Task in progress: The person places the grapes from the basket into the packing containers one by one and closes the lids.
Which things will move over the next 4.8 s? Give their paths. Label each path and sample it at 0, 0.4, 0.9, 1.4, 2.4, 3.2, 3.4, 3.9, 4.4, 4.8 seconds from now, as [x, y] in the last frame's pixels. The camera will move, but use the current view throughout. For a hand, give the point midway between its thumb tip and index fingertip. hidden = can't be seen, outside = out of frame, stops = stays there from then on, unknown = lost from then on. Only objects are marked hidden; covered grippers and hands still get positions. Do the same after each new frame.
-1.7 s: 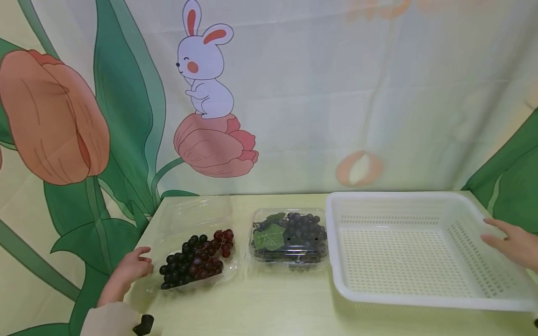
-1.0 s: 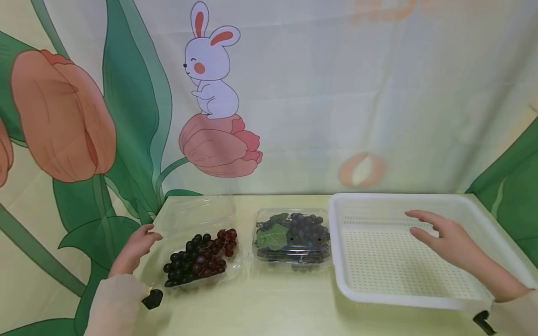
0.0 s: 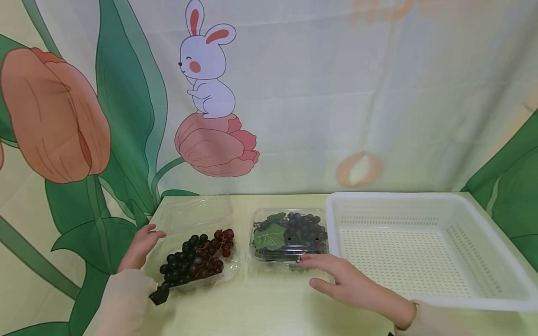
left hand: [166, 221] [166, 221] [166, 221] [167, 221] [163, 220] [162, 221] [161, 222] [162, 227] [160, 231] [160, 234]
right hand: [294, 261] [274, 272] [256, 276] [239, 275] [231, 272] stops

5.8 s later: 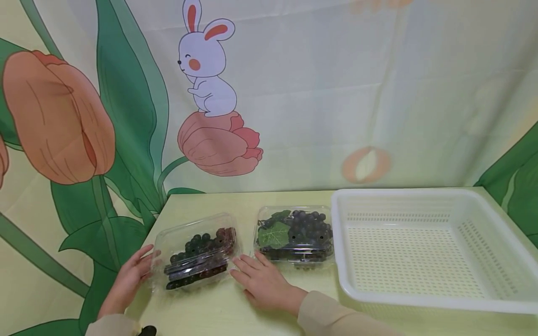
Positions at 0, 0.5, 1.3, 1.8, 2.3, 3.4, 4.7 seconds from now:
left hand: [161, 240] [163, 249] [164, 264] [165, 267] [164, 268] [165, 257] [165, 252]
right hand: [235, 268] [237, 264] [240, 257] [241, 255] [241, 255] [239, 250] [235, 241]

